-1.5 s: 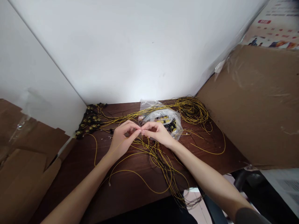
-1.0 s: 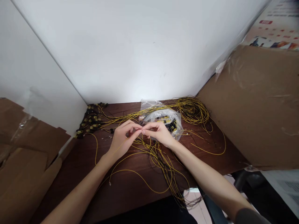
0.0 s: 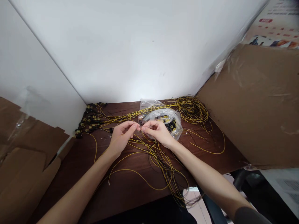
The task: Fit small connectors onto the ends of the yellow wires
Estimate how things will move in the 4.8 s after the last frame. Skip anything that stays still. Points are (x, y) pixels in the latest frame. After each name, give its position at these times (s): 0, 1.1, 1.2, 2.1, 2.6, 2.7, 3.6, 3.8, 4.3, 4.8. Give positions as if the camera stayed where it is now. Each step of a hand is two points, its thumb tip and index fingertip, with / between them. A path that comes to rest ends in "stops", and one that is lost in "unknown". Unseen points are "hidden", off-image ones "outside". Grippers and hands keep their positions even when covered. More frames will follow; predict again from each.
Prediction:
yellow wire with small black connector: (141, 131) (140, 132) (140, 132) (139, 133) (141, 129) (143, 126) (157, 137) (158, 137) (138, 122) (119, 116)
left hand: (138, 126)/(140, 128) (140, 128)/(141, 131) (140, 128)/(141, 131) (140, 129)/(139, 131) (141, 129)/(139, 130) (144, 132)/(141, 126) (159, 142)/(160, 150) (158, 140)/(158, 147) (133, 126)/(135, 125) (116, 117)/(117, 117)
right hand: (141, 129)/(142, 130) (142, 131)/(141, 132) (142, 130)/(141, 132) (140, 133)/(140, 132) (141, 130)/(141, 130) (145, 125)/(144, 126) (159, 115)/(159, 116) (161, 111)/(161, 113) (178, 103)/(180, 106) unknown

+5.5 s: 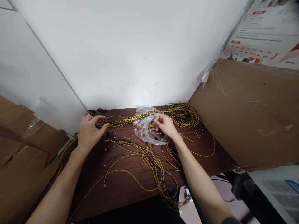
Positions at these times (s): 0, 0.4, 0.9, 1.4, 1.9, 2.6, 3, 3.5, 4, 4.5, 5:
left hand: (109, 123)/(105, 119) (100, 115)/(93, 122) (99, 117)/(106, 115) (112, 123)/(116, 120) (112, 124)/(115, 121) (113, 124)/(116, 121) (115, 124)/(117, 121) (125, 127)/(127, 126) stops
right hand: (155, 121)/(155, 122) (154, 120)/(154, 122) (154, 122)/(154, 124) (154, 123)/(153, 125) (154, 123)/(153, 124) (154, 124)/(153, 125) (153, 123)/(152, 125) (151, 125)/(151, 126) (150, 125)/(150, 127) (151, 125)/(151, 127) (148, 122)/(147, 122)

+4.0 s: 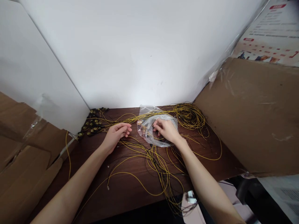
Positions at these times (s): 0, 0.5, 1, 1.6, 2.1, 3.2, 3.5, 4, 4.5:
small black connector: hidden (155, 125) (152, 123) (143, 129) (140, 128) (140, 133) stops
yellow and black wire strands: (171, 157) (171, 157) (170, 158) (170, 159) (170, 159) (162, 158) stops
left hand: (130, 128)/(132, 126) (129, 128)/(132, 127) (131, 127)/(134, 125) (141, 134)/(142, 129) (139, 133)/(140, 128) (139, 135)/(139, 135) (139, 135)/(141, 136) (139, 136)/(144, 136) (140, 136)/(144, 135)
right hand: (155, 126)/(155, 127) (156, 126)/(155, 127) (153, 123)/(152, 123) (145, 130)/(144, 129) (144, 131)/(143, 130) (142, 134)/(143, 136) (144, 135)/(143, 136) (144, 135)/(143, 137) (142, 134)/(141, 132)

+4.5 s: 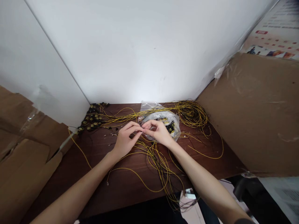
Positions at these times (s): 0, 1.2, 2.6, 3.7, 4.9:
left hand: (141, 132)/(145, 132) (141, 130)/(140, 127) (142, 132)/(143, 129) stops

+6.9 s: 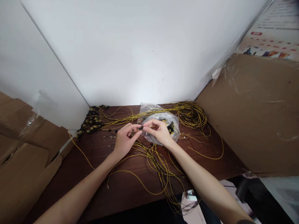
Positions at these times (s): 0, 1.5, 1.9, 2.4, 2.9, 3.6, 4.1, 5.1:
left hand: (141, 131)/(142, 128) (142, 133)/(143, 130) (141, 133)/(143, 131) (142, 133)/(144, 131) (142, 133)/(143, 131) (139, 130)/(142, 134) (142, 133)/(143, 130) (142, 134)/(143, 135)
right hand: (143, 129)/(144, 127) (148, 123)/(148, 125) (145, 126)/(146, 129) (147, 124)/(149, 128) (143, 129)/(144, 130) (145, 124)/(147, 127) (143, 129)/(145, 131) (144, 127)/(146, 132)

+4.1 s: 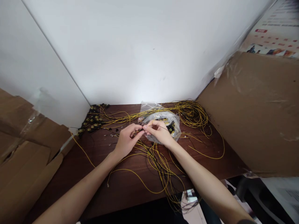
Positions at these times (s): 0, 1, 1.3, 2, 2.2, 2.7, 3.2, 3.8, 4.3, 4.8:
right hand: (144, 127)/(146, 130) (144, 126)/(147, 130) (147, 123)/(149, 127) (145, 127)/(145, 127) (148, 123)/(148, 123) (164, 110)/(165, 111) (153, 119)/(159, 109) (147, 126)/(154, 109) (145, 132)/(144, 116) (149, 125)/(147, 124)

